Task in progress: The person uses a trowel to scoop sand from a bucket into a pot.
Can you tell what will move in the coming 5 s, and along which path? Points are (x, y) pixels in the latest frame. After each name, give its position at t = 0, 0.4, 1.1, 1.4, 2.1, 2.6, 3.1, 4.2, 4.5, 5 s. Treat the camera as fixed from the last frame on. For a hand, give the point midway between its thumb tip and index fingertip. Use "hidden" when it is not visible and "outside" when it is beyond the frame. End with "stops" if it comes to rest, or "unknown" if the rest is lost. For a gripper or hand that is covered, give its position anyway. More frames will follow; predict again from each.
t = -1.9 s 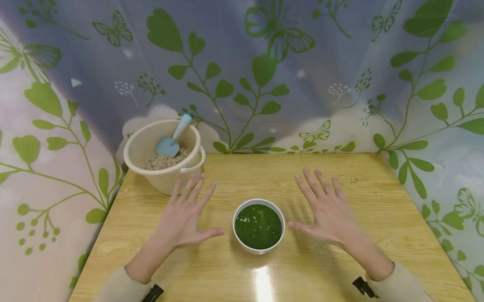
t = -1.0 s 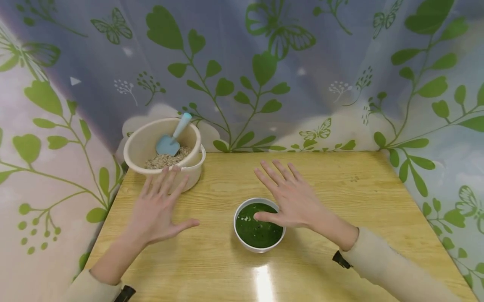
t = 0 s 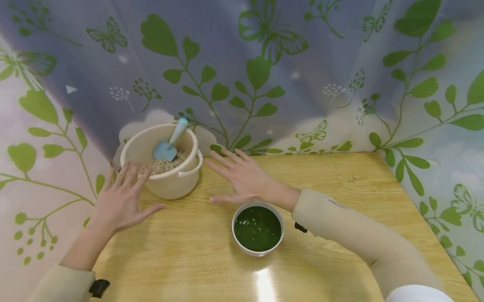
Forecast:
cream plastic bucket: (161, 161) (161, 161) (161, 161) (161, 161) (164, 161) (174, 162) (179, 163) (191, 165) (195, 166) (200, 167)
light blue trowel: (169, 145) (169, 145) (169, 145) (169, 145) (170, 145) (180, 146) (184, 147) (197, 149) (199, 150) (204, 151)
left hand: (163, 183) (156, 176) (150, 170) (149, 168) unknown
right hand: (210, 178) (196, 171) (184, 167) (185, 167) (188, 162) (201, 164) (206, 164) (219, 166) (223, 167) (230, 167)

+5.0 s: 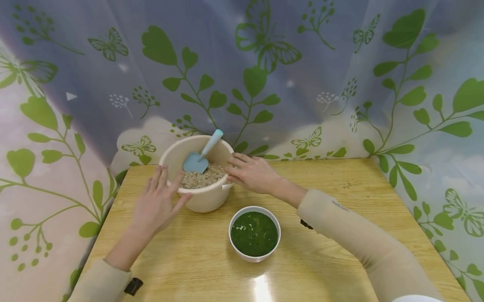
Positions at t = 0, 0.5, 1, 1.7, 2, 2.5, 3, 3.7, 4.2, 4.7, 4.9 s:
cream plastic bucket: (197, 173) (203, 173) (209, 173) (218, 174) stops
light blue trowel: (201, 157) (205, 157) (211, 157) (218, 157) (220, 158) (222, 157) (222, 157) (222, 157) (222, 158) (216, 159) (214, 159)
left hand: (190, 181) (196, 182) (205, 183) (216, 184) (218, 185) (221, 183) (228, 177) (230, 160) (229, 164) (221, 161) (218, 158)
right hand: (227, 173) (233, 172) (241, 172) (250, 171) stops

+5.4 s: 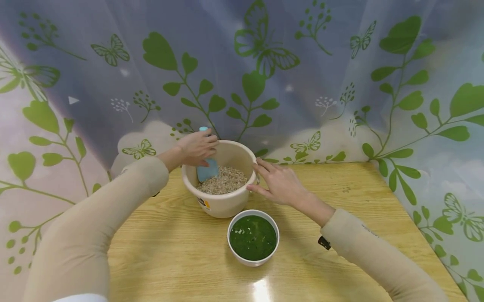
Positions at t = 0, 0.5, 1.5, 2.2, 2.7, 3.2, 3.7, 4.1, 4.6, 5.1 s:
light blue trowel: (206, 163) (204, 162) (205, 157) (208, 158) (210, 159) (211, 162) (211, 165) (211, 166) (213, 174) (216, 176)
left hand: (210, 159) (207, 157) (206, 150) (209, 152) (211, 152) (212, 155) (211, 159) (211, 161) (213, 167) (217, 169)

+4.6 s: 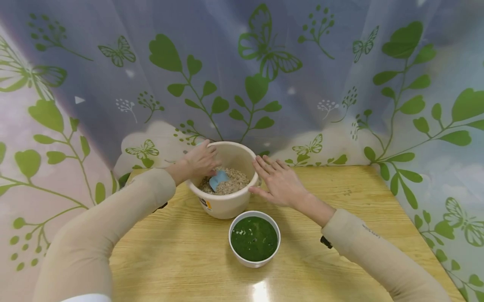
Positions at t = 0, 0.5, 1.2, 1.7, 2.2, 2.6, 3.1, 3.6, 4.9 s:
left hand: (215, 168) (219, 170) (221, 169) (216, 165) (211, 163) (208, 164) (206, 164) (206, 164) (210, 174)

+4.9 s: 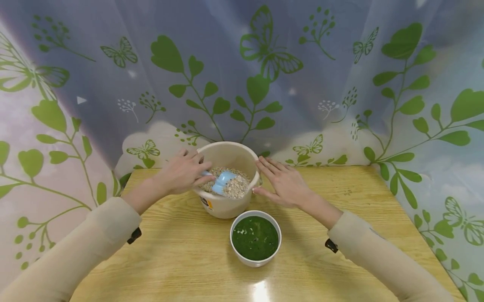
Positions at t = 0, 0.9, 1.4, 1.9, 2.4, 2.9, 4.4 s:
light blue trowel: (219, 181) (224, 196) (227, 206) (230, 216) (231, 218) (235, 219) (247, 217)
left hand: (212, 174) (218, 186) (220, 196) (222, 203) (224, 206) (228, 207) (242, 204)
right hand: (254, 174) (261, 199) (263, 212) (264, 223) stops

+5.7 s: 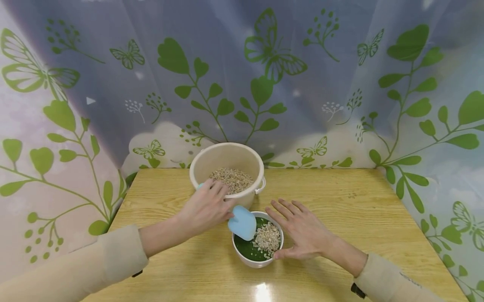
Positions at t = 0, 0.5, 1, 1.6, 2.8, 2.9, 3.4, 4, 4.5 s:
light blue trowel: (237, 217) (235, 216) (233, 214) (224, 199) (213, 173) (213, 171) (214, 167) (221, 162) (222, 161)
left hand: (230, 205) (227, 205) (223, 203) (212, 189) (204, 164) (204, 163) (209, 158) (218, 154) (221, 152)
right hand: (268, 226) (268, 226) (268, 226) (268, 226) (264, 188) (262, 185) (257, 174) (255, 170) (255, 170)

